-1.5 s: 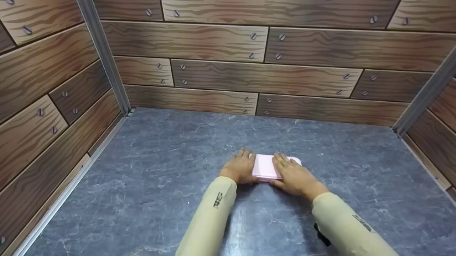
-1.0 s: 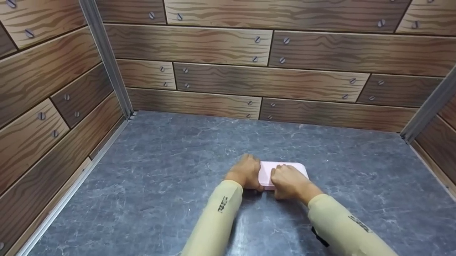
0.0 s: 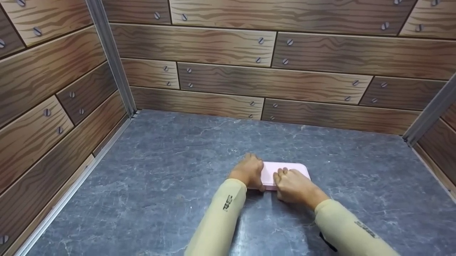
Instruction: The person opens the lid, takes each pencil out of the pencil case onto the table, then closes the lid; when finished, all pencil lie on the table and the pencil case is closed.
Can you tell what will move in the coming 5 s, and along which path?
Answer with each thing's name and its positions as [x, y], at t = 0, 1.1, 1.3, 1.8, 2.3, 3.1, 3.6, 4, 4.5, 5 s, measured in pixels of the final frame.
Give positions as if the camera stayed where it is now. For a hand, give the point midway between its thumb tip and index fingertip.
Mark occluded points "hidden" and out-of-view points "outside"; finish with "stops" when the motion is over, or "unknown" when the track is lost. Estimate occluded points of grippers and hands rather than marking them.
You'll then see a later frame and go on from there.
pink pencil case: [281, 176] [275, 174] [274, 171] [276, 165] stops
yellow pencil: hidden hidden hidden hidden hidden hidden hidden hidden [274, 171] [291, 156]
left hand: [266, 183] [257, 170] [256, 171] [260, 178] [262, 182] stops
right hand: [284, 183] [287, 160] [287, 152] [285, 161] [287, 172] [292, 176] [292, 176] [293, 176] [293, 176] [310, 167]

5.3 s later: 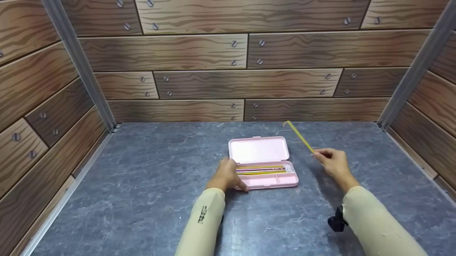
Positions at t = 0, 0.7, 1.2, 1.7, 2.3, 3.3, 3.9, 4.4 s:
yellow pencil: [304, 140] [311, 157] stops
right hand: [319, 156] [321, 169] [319, 172] [321, 166] [306, 158] [279, 173] stops

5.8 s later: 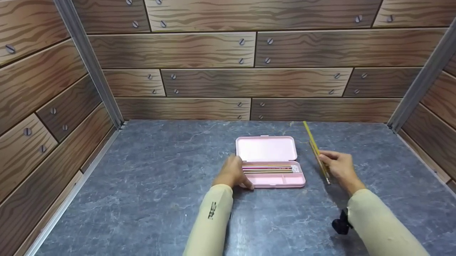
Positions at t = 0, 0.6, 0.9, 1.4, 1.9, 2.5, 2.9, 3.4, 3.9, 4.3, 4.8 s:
yellow pencil: [314, 144] [331, 158] [327, 160] [323, 162] [319, 162] [315, 162] stops
right hand: [323, 156] [338, 165] [336, 166] [334, 167] [333, 166] [324, 156] [298, 163] [285, 174] stops

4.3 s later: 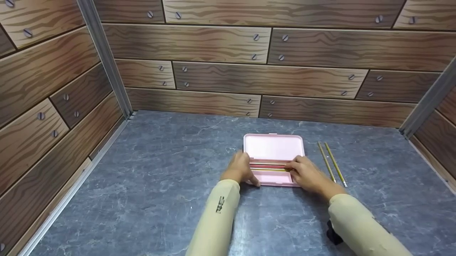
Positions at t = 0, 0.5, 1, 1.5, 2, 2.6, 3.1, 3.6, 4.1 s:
yellow pencil: hidden hidden hidden [272, 170] [272, 170] [272, 170] [277, 163] [285, 156] [309, 149]
right hand: [292, 173] [291, 172] [291, 173] [290, 173] [290, 173] [290, 173] [294, 169] [301, 164] [321, 161]

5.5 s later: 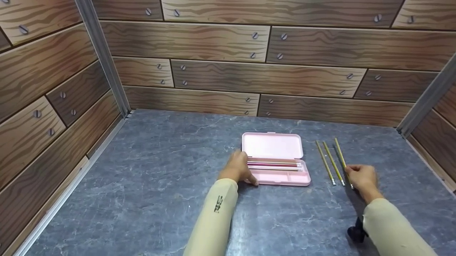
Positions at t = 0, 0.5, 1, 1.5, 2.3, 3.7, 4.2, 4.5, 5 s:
yellow pencil: hidden hidden hidden hidden [273, 171] [271, 169] [274, 164] [284, 158] [304, 153]
right hand: [349, 170] [348, 171] [348, 171] [341, 160] [300, 165] [290, 172] [293, 169] [302, 166] [321, 163]

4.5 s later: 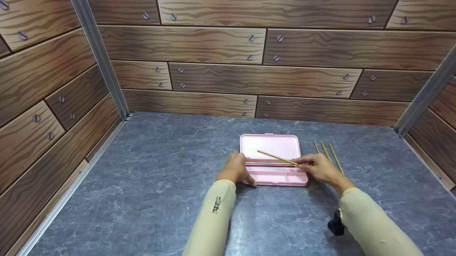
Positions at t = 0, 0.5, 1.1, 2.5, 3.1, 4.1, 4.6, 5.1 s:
yellow pencil: [281, 159] [301, 153] [338, 147] [349, 167] [352, 163] stops
right hand: [300, 166] [318, 163] [348, 160] [354, 175] [323, 160] [287, 172] [285, 173] [294, 167]

